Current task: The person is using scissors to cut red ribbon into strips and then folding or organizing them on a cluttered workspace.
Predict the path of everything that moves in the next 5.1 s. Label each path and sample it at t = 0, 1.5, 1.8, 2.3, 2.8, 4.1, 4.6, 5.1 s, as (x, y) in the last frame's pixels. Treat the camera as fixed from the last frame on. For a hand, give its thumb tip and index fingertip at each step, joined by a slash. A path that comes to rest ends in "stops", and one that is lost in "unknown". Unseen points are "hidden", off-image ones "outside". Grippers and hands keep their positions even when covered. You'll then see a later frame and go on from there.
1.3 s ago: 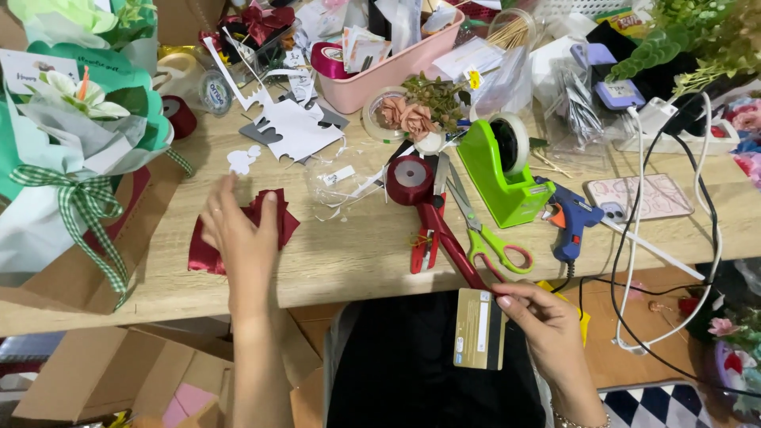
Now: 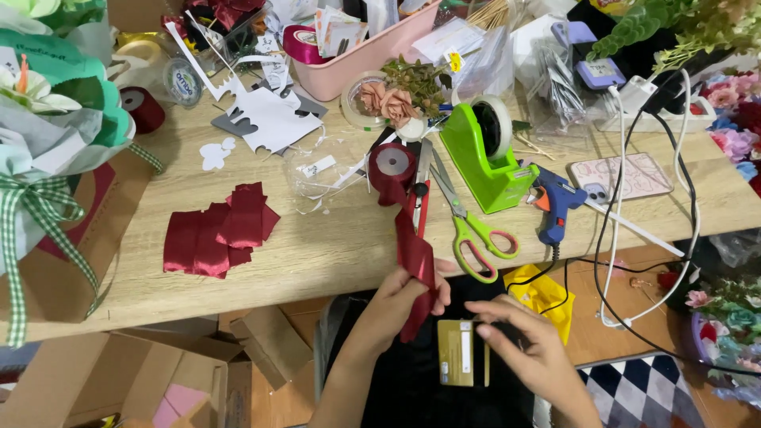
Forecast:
gold plastic card: (463, 353) (578, 379) (582, 388) (530, 370) (516, 352) (480, 367) (514, 393) (509, 358)
roll of red satin ribbon with loose tail: (409, 238) (463, 231) (461, 240) (443, 248) (440, 232) (445, 214) (442, 226) (448, 227)
left hand: (432, 280)/(452, 268) (429, 197)/(423, 188) (417, 183)/(415, 175) (440, 207)/(427, 187) (431, 229)/(417, 193) (446, 257)/(464, 282) (457, 273)/(485, 270) (469, 278)/(500, 255)
right hand: (480, 331)/(467, 306) (559, 352)/(552, 351) (548, 382)/(543, 381) (492, 393)/(486, 389) (478, 291)/(468, 260) (452, 321)/(447, 306) (459, 362)/(441, 313) (461, 309)/(459, 294)

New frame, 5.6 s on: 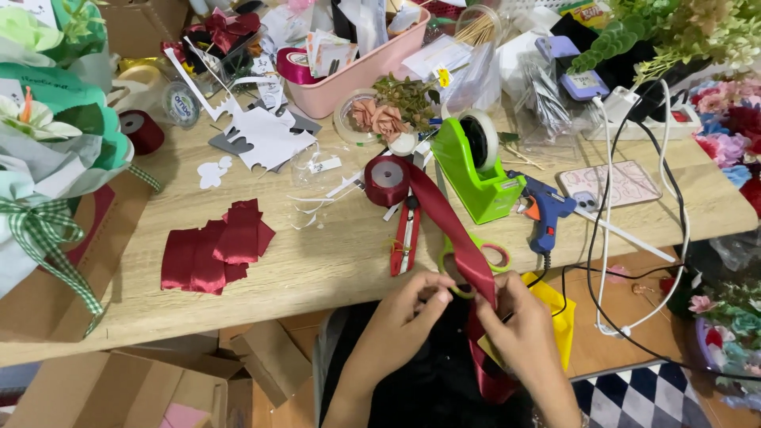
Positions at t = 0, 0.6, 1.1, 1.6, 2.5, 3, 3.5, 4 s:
gold plastic card: (492, 345) (506, 375) (501, 385) (510, 380) (488, 337) (478, 299) (473, 299) (476, 282)
roll of red satin ribbon with loose tail: (458, 238) (423, 238) (425, 249) (424, 237) (403, 219) (401, 219) (403, 219) (407, 216)
left hand: (447, 295)/(456, 288) (444, 304)/(461, 286) (421, 255)/(443, 270) (393, 175)/(425, 177) (444, 261)/(454, 260) (466, 290)/(467, 283) (459, 285)/(461, 271) (451, 271)/(452, 267)
right hand: (477, 301)/(483, 298) (469, 316)/(460, 290) (450, 347)/(450, 352) (464, 342)/(461, 350) (472, 265)/(468, 277) (484, 227)/(475, 246) (487, 232)/(458, 246) (467, 283)/(457, 257)

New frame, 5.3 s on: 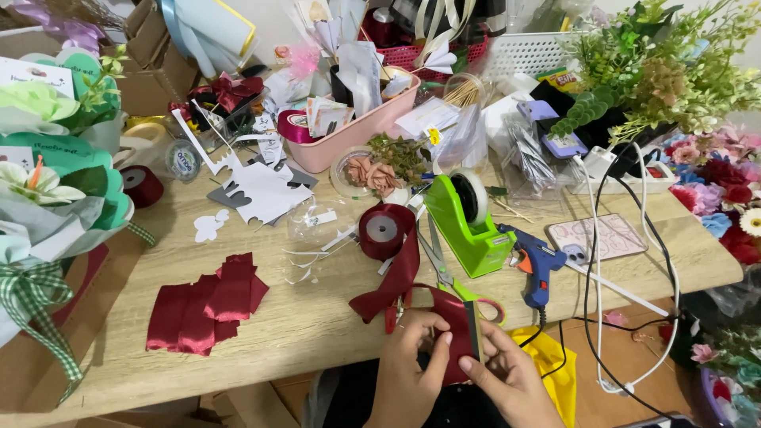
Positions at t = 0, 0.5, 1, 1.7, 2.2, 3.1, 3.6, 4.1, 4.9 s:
gold plastic card: (468, 340) (460, 355) (458, 368) (460, 365) (435, 360) (429, 371) (422, 383) (410, 397) (410, 402)
green-handled scissors: (447, 282) (447, 282) (447, 282) (447, 282) (447, 282) (450, 288) (503, 375) outside (504, 425)
roll of red satin ribbon with loose tail: (402, 271) (403, 270) (404, 278) (401, 282) (399, 283) (393, 284) (389, 284) (391, 288) (390, 291)
left hand: (445, 336)/(445, 329) (449, 341)/(445, 313) (452, 349)/(454, 323) (462, 361)/(457, 328) (435, 346)/(437, 329) (426, 360)/(432, 332) (419, 374)/(429, 337) (407, 384)/(416, 343) (411, 390)/(420, 365)
right hand: (461, 360)/(455, 321) (462, 373)/(457, 326) (464, 385)/(458, 342) (465, 385)/(472, 334) (483, 346)/(472, 321) (452, 315)/(475, 298) (535, 420)/(512, 382) outside/(536, 409) outside/(503, 406)

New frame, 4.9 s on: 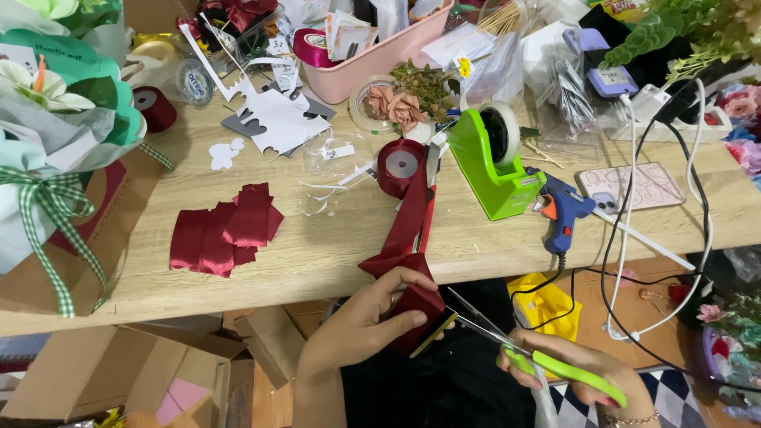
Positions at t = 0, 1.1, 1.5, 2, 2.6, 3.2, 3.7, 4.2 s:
gold plastic card: (424, 325) (431, 321) (432, 324) (434, 328) (440, 337) (449, 347) (450, 346) (455, 310)
green-handled scissors: (517, 348) (482, 331) (483, 333) (482, 335) (484, 340) (479, 339) (481, 344) (493, 256)
left hand: (427, 313)/(436, 292) (437, 312)/(435, 306) (438, 317)/(430, 316) (441, 318)/(443, 309) (448, 330)/(457, 321) (458, 340)/(465, 335) (458, 344)/(454, 341) (441, 295)/(456, 285)
right hand: (587, 391)/(515, 335) (539, 375)/(466, 347) (526, 374)/(471, 355) (517, 363)/(473, 362) (541, 381)/(477, 364) (528, 380)/(478, 329) (529, 385)/(473, 366) (488, 285)/(498, 267)

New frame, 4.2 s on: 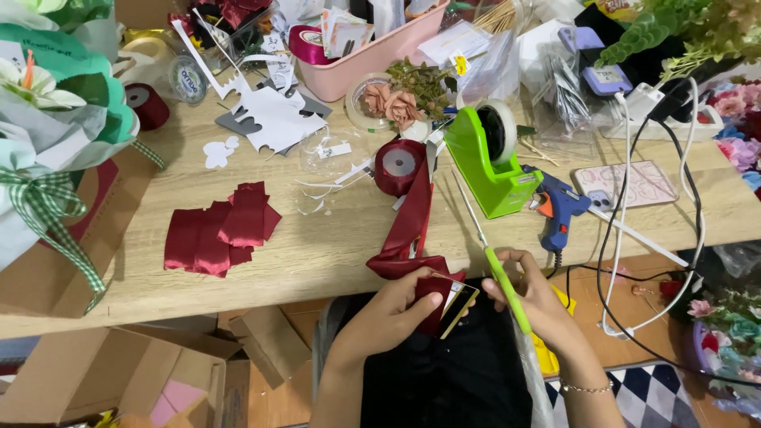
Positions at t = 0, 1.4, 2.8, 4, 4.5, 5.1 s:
gold plastic card: (453, 308) (450, 299) (462, 322) (519, 332) (479, 334) (477, 311)
green-handled scissors: (490, 253) (468, 229) stops
roll of red satin ribbon with loose tail: (411, 216) (410, 221) (414, 227) (415, 225) (422, 225) (452, 229)
cut red ribbon strip: (429, 301) (345, 277) (242, 216) stops
left hand: (439, 293)/(454, 283) (356, 270)/(372, 261) (422, 285)/(420, 294) (423, 284)/(426, 269) (439, 272)/(442, 262) (451, 282)/(463, 274)
right hand: (485, 282)/(495, 264) (475, 292)/(477, 285) (496, 311)/(501, 306) (543, 302)/(539, 297) (485, 303)/(472, 311) (501, 285)/(468, 279)

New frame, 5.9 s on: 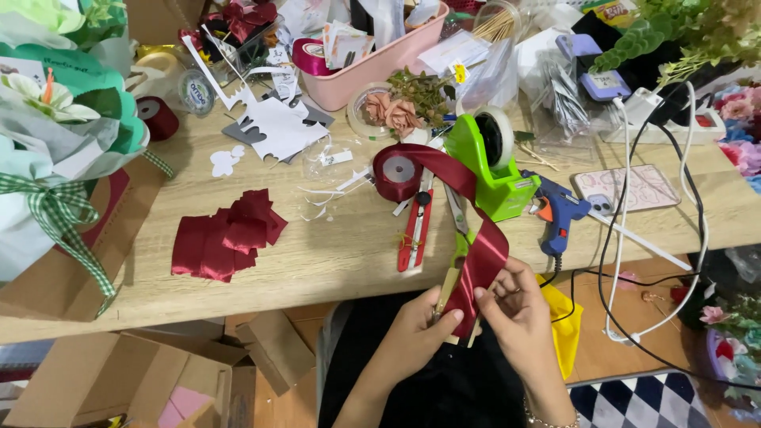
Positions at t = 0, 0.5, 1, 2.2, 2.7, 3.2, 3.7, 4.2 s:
gold plastic card: (459, 309) (459, 305) (460, 315) (460, 314) (451, 312) (440, 308) (406, 314) (395, 299)
green-handled scissors: (461, 231) (461, 231) (461, 231) (461, 231) (461, 231) (461, 231) (464, 235) (516, 347)
roll of red satin ribbon with loose tail: (483, 226) (456, 224) (460, 224) (448, 233) (444, 228) (438, 226) (434, 225) (421, 220)
left hand: (463, 313)/(473, 298) (457, 302)/(464, 295) (452, 303)/(462, 281) (457, 304)/(460, 301) (449, 297)/(455, 289) (437, 298)/(453, 283) (404, 300)/(418, 296) (392, 291)/(409, 276)
right hand: (478, 291)/(491, 265) (476, 292)/(484, 265) (478, 292)/(479, 285) (477, 302)/(481, 294) (467, 301)/(471, 294) (483, 276)/(475, 268) (472, 259)/(488, 242) (575, 390)/(527, 351)

